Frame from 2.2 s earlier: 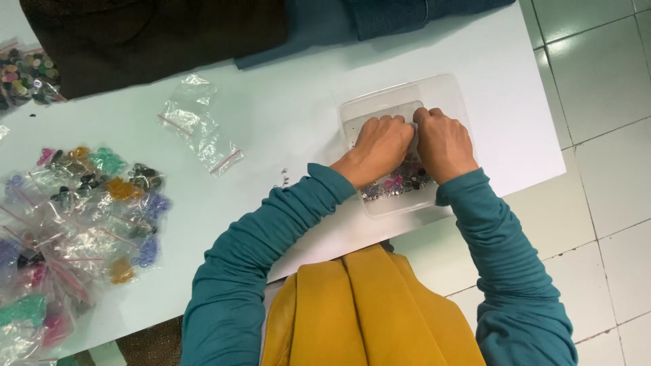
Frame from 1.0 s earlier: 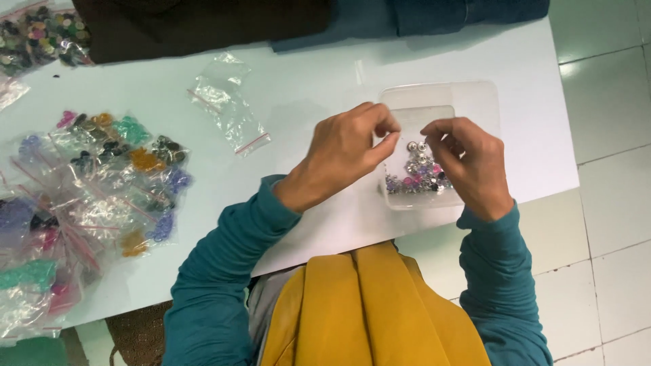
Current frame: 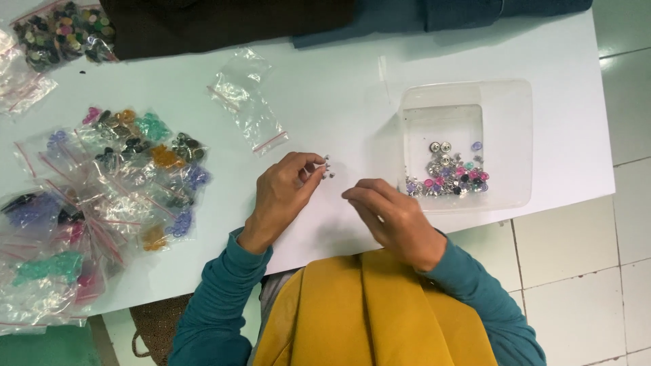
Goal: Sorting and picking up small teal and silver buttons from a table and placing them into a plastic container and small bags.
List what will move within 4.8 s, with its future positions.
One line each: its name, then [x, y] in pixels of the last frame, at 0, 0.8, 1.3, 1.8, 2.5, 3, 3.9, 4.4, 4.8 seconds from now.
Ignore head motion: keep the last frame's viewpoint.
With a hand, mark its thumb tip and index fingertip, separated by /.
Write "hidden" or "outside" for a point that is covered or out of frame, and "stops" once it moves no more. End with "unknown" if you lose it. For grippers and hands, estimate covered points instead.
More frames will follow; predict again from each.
left hand: [323, 171]/[321, 163] [415, 152]/[416, 152] [416, 155]/[418, 155] [390, 158]/[389, 152] [324, 176]/[322, 168] [421, 171]/[425, 167] [416, 163]/[415, 166] [433, 149]/[434, 143] [340, 168]/[338, 164]
right hand: [353, 199]/[343, 194] [423, 175]/[427, 171] [443, 150]/[444, 145] [430, 157]/[431, 157] [338, 194]/[335, 185] [435, 182]/[431, 175] [436, 170]/[436, 160] [442, 150]/[445, 149] [394, 175]/[393, 173]

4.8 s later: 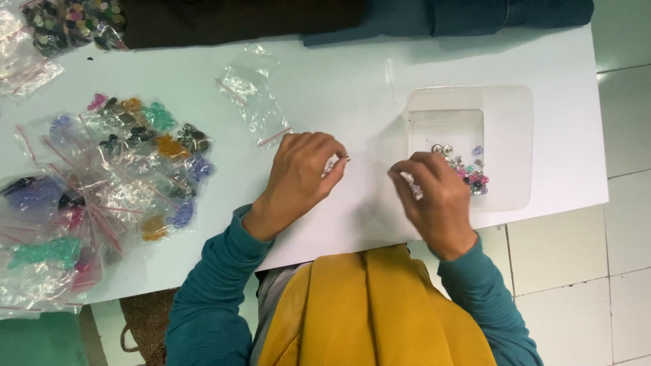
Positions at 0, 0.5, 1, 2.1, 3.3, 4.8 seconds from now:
small silver button: [348, 159] [321, 167] hidden hidden hidden hidden
left hand: [343, 162]/[341, 158] [317, 172]/[316, 168] [399, 178]/[401, 172] [415, 165]/[416, 163] [414, 153]/[417, 152] [308, 166]/[306, 165]
right hand: [395, 171]/[395, 168] [340, 182]/[339, 179] [425, 183]/[424, 179] [414, 183]/[415, 171] [421, 180]/[423, 172] [341, 177]/[340, 172]

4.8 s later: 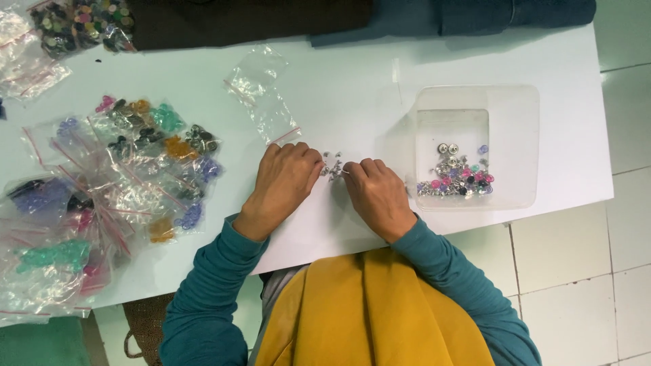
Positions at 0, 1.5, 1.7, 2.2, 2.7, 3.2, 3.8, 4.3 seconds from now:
left hand: [318, 164]/[316, 164] [428, 161]/[427, 159] [437, 160]/[437, 145] [331, 171]/[325, 171] [329, 167]/[331, 165] [443, 159]/[452, 158] [435, 150]/[440, 154] [441, 149]/[440, 154]
right hand: [351, 175]/[350, 170] [438, 174]/[442, 167] [442, 166]/[445, 166] [364, 181]/[362, 178] [351, 187]/[349, 180] [471, 156]/[469, 149] [463, 164]/[460, 163] [472, 156]/[467, 154]

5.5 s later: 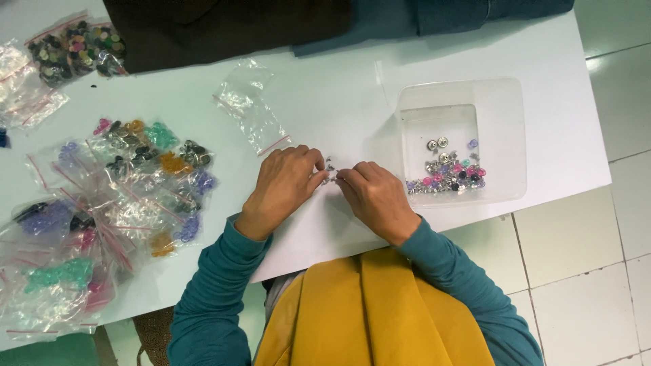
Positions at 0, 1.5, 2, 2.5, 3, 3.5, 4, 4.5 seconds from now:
small clear zip bag with red seal: [264, 130] [264, 130] [264, 130] [266, 132] [275, 138] [295, 124] [295, 130] [293, 142]
left hand: [321, 173]/[318, 170] [419, 155]/[421, 150] [312, 186]/[309, 182] [249, 161]/[254, 144] [263, 150]/[262, 142] [291, 133]/[285, 135] [301, 144]/[277, 107] [303, 160]/[284, 124]
right hand: [344, 178]/[341, 177] [456, 140]/[457, 142] [331, 181]/[331, 179] [289, 158]/[281, 146] [276, 143]/[270, 141] [293, 138]/[293, 130] [284, 145]/[288, 144] [282, 156]/[284, 156]

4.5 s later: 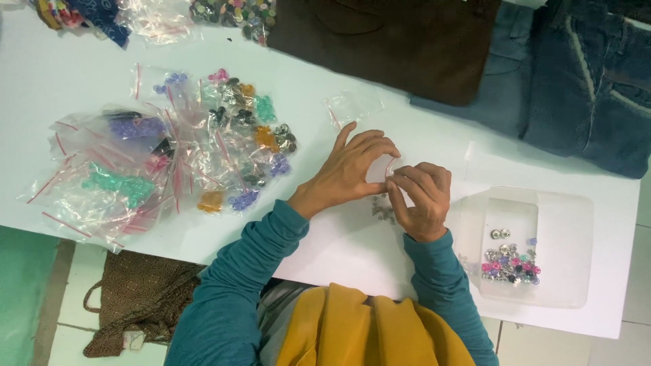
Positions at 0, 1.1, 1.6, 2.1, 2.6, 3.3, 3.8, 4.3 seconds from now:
small clear zip bag with red seal: [380, 168] [373, 163] [379, 173] [377, 171] [370, 162] [377, 173] [377, 176] [360, 130]
small silver button: hidden [380, 188] [393, 176] hidden hidden hidden hidden hidden
small silver button: hidden hidden hidden hidden [389, 204] [393, 186] [394, 180] hidden
left hand: [395, 188]/[397, 152] [382, 180]/[381, 144] [388, 192]/[393, 158] [387, 189]/[389, 154] [379, 181]/[381, 145] [384, 192]/[389, 157] [385, 196]/[390, 161] [370, 150]/[370, 112]
right hand: [388, 178]/[388, 178] [383, 191]/[381, 186] [397, 178]/[397, 172] [401, 181]/[399, 176] [394, 204]/[390, 199] [401, 186]/[397, 185] [404, 182]/[398, 179] [400, 212]/[394, 208]

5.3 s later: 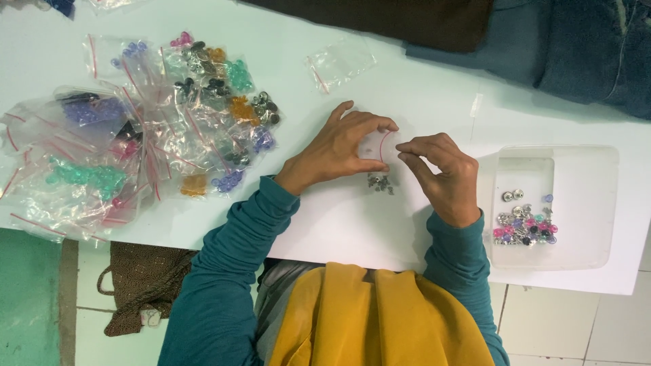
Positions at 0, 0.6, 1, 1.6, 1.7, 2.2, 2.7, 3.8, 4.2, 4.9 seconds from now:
small clear zip bag with red seal: [379, 146] [344, 76] [356, 92] [371, 143] [379, 153] [368, 135] [362, 126] [374, 149] [342, 82] [364, 137]
small silver button: hidden hidden [385, 179] [402, 156] [401, 153] hidden hidden hidden hidden hidden
small silver button: hidden hidden hidden hidden hidden hidden [386, 177] [393, 160] hidden hidden
small silver button: hidden hidden hidden hidden hidden hidden hidden hidden [383, 178] [393, 169]
left hand: [390, 172]/[394, 128] [354, 98]/[344, 54] [368, 114]/[362, 70] [381, 169]/[387, 124] [384, 182]/[394, 136] [382, 164]/[386, 116] [378, 158]/[379, 106] [382, 177]/[390, 133] [352, 105]/[346, 60] [380, 165]/[383, 117]
right hand: [403, 152]/[400, 148] [394, 186]/[384, 174] [392, 179]/[382, 179] [408, 157]/[403, 153] [409, 156]/[404, 151] [397, 178]/[394, 161] [395, 185]/[390, 173] [402, 166]/[396, 156] [391, 183]/[384, 175] [399, 169]/[395, 164]

